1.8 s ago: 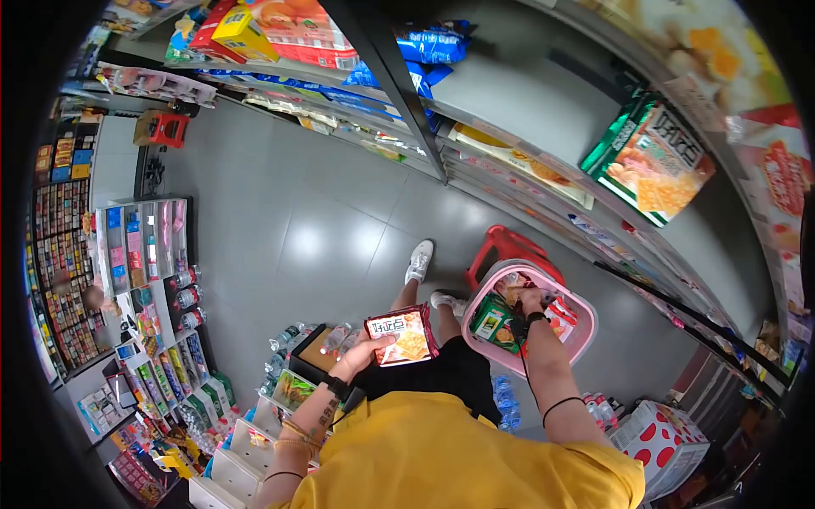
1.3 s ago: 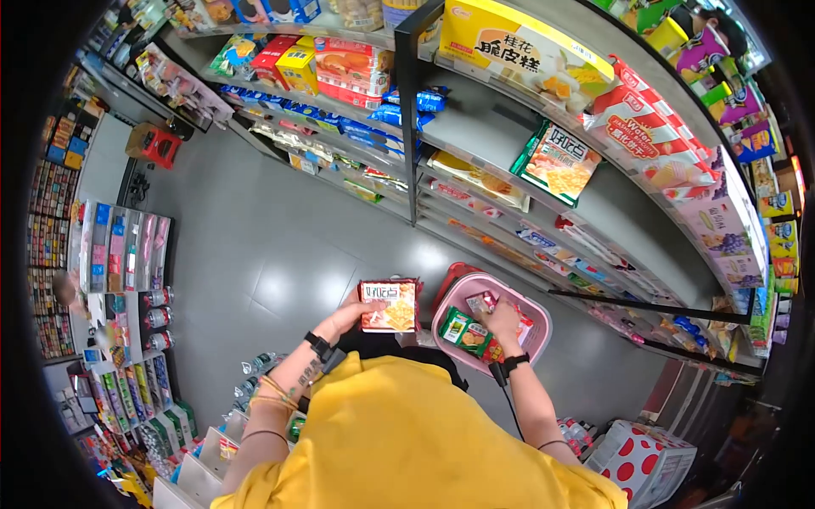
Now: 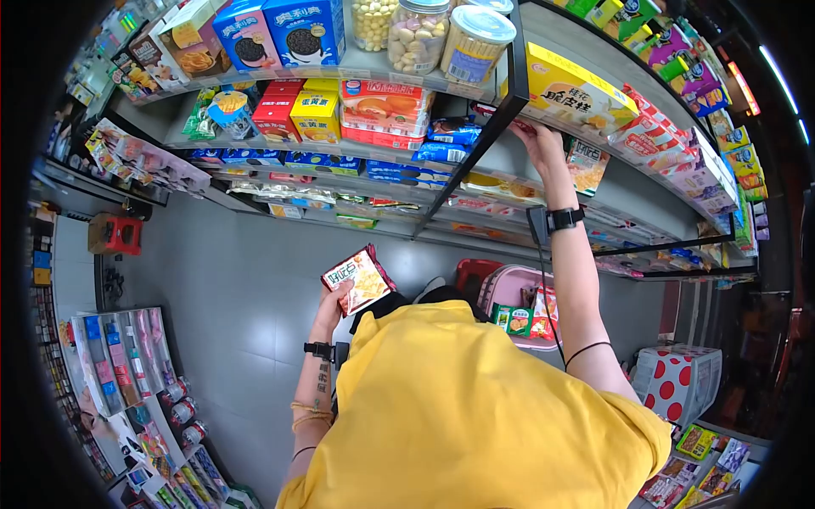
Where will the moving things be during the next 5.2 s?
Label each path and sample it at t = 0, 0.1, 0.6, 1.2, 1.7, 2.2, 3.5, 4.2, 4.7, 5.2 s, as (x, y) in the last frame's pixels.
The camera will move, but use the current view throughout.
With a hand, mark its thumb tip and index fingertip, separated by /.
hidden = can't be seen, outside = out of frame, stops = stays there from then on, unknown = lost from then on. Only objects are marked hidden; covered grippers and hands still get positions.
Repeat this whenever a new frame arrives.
red and white biscuit packs: (358, 280) (355, 274) (359, 265) (356, 266) (359, 274) (415, 308) (499, 191) (508, 136) (502, 128) (502, 127)
red and white biscuit pack: (494, 115) (494, 115) hidden hidden hidden hidden (585, 174) hidden hidden hidden
left hand: (349, 284)/(348, 274) (347, 279)/(346, 269) (356, 268)/(351, 258) (353, 269)/(350, 260) (358, 276)/(356, 265) (419, 300)/(417, 286) (553, 246)/(543, 219) (554, 158)/(542, 145) (543, 141)/(536, 134) (542, 149)/(524, 118)
right hand: (530, 114)/(523, 109) (525, 110)/(520, 102) (525, 88)/(528, 78) (503, 110)/(506, 98) (507, 137)/(515, 126) (488, 347)/(497, 334) (562, 350)/(561, 336) (556, 348)/(552, 342) (547, 351)/(543, 346) (543, 355)/(540, 349)

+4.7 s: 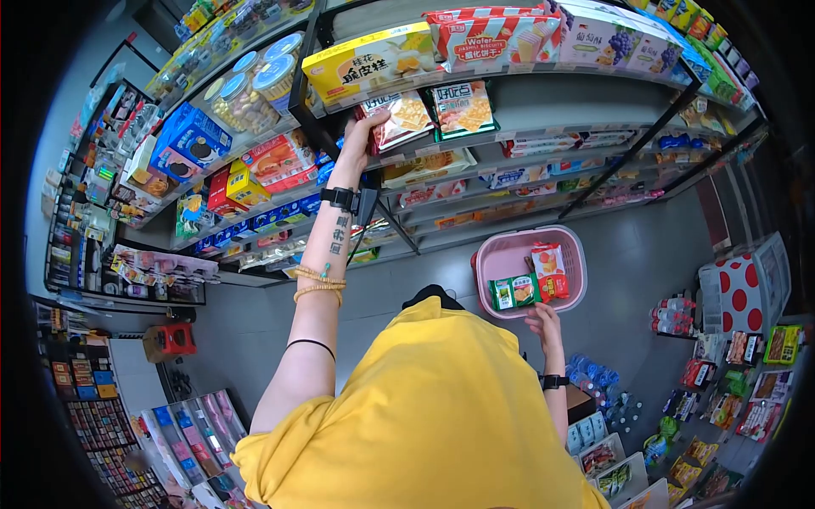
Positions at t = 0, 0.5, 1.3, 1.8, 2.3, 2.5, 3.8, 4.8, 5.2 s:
left hand: (385, 113)/(384, 111) (389, 119)/(368, 104) (407, 132)/(382, 103) (407, 149)/(382, 103) (414, 148)/(381, 103) (415, 155)/(390, 128) (443, 331)/(446, 318) (398, 316)/(387, 312) (403, 311)/(391, 309)
right hand: (539, 308)/(537, 304) (537, 314)/(535, 309) (539, 302)/(537, 294) (531, 298)/(530, 286) (600, 423)/(557, 362) (703, 503)/outside (521, 403)/(521, 403) (498, 415)/(495, 417) (490, 417)/(488, 417)

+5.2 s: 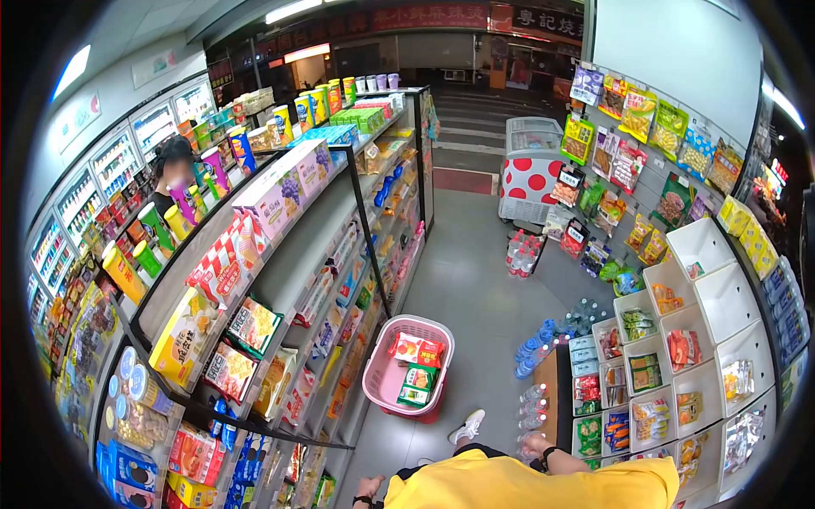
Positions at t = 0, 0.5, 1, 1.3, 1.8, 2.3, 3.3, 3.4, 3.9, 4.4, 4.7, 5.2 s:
left hand: (381, 476)/(376, 485) (384, 486)/(379, 486) (384, 484)/(380, 485) (383, 477)/(378, 479) (374, 477)/(371, 475) (369, 482)/(365, 480) (380, 483)/(374, 480) (379, 487)/(374, 485) (386, 481)/(382, 475) (381, 498)/(378, 496) (381, 497)/(378, 496) (373, 449)/(367, 448)
right hand: (521, 441)/(522, 443) (514, 436)/(515, 438) (514, 435)/(514, 438) (515, 433)/(515, 434) (503, 422)/(503, 425) (494, 411)/(495, 412) (517, 433)/(516, 435) (516, 432)/(515, 434) (518, 444)/(518, 446) (507, 433)/(508, 435) (505, 431)/(506, 432) (487, 365)/(483, 366)

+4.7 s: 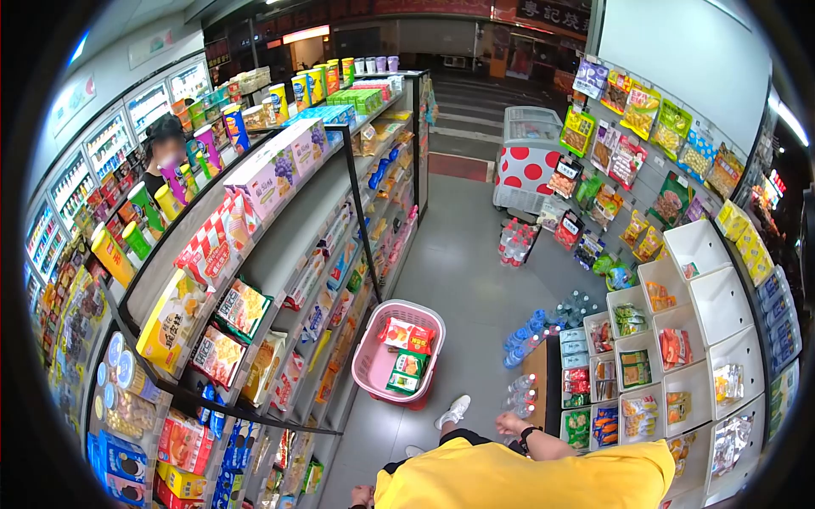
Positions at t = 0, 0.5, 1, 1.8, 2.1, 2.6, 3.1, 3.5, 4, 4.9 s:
left hand: (369, 485)/(367, 484) (362, 436)/(355, 436) (452, 407)/(424, 367) (435, 413)/(413, 371) (381, 422)/(375, 431) (371, 500)/(369, 504) (366, 466)/(370, 476) (364, 481)/(371, 497) (365, 476)/(365, 480) (360, 470)/(360, 472)
right hand: (495, 421)/(495, 423) (479, 354)/(475, 355) (404, 383)/(401, 379) (404, 396)/(403, 403) (429, 391)/(427, 392) (514, 422)/(512, 424) (506, 414)/(506, 415) (509, 421)/(508, 424) (506, 419)/(505, 421) (498, 416)/(498, 418)

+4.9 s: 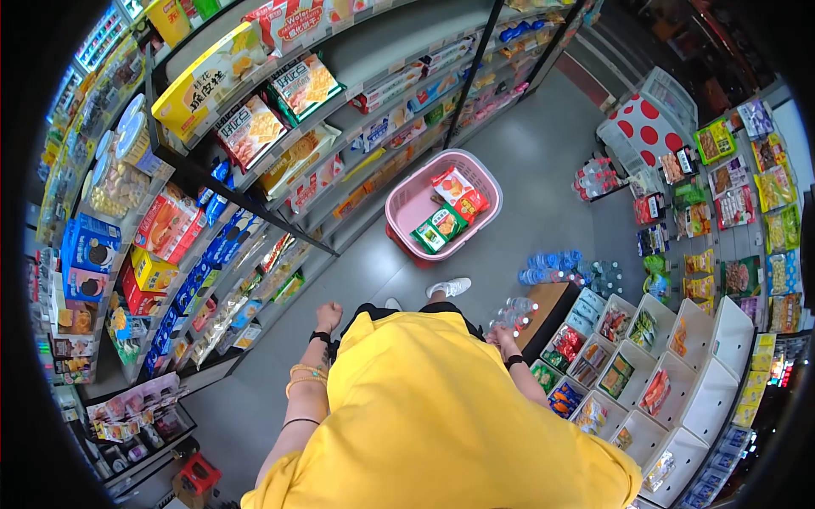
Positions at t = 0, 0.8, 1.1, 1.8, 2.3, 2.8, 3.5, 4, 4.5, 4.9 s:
left hand: (339, 307)/(337, 308) (342, 302)/(339, 303) (342, 288)/(339, 290) (347, 295)/(343, 297) (344, 303)/(341, 304) (355, 298)/(352, 298) (355, 301)/(351, 302) (355, 299)/(355, 307) (356, 296)/(351, 304) (351, 306)/(349, 307)
right hand: (494, 327)/(492, 328) (498, 323)/(495, 325) (495, 330)/(492, 332) (498, 328)/(496, 328) (493, 351)/(498, 342) (498, 337)/(503, 329) (496, 337)/(500, 333) (495, 332)/(497, 329) stops

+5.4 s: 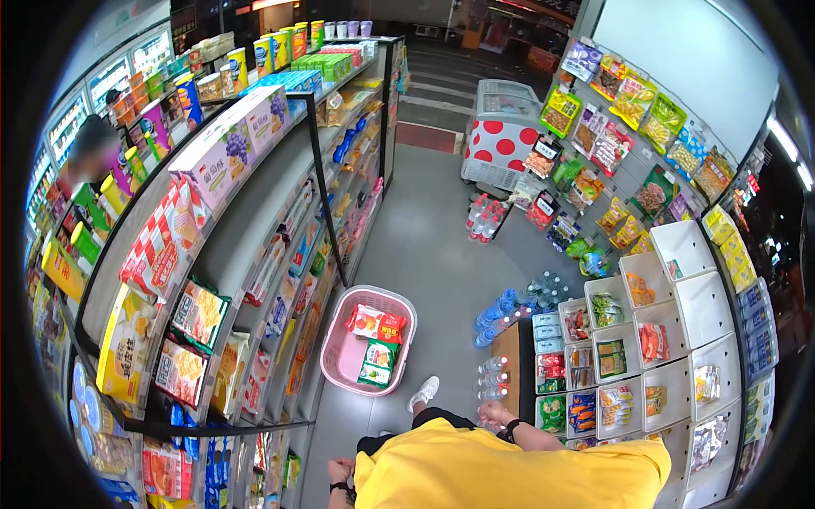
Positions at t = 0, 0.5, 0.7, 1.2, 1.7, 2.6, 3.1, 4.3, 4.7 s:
left hand: (347, 464)/(350, 463) (352, 459)/(353, 464) (352, 458)/(347, 459) (352, 452)/(350, 455) (344, 444)/(351, 455) (359, 466)/(354, 468) (342, 453)/(344, 465) (350, 467)/(349, 467) (353, 466)/(349, 468)
right hand: (480, 411)/(480, 411) (493, 424)/(494, 427) (497, 428)/(498, 433) (490, 423)/(491, 425) stops

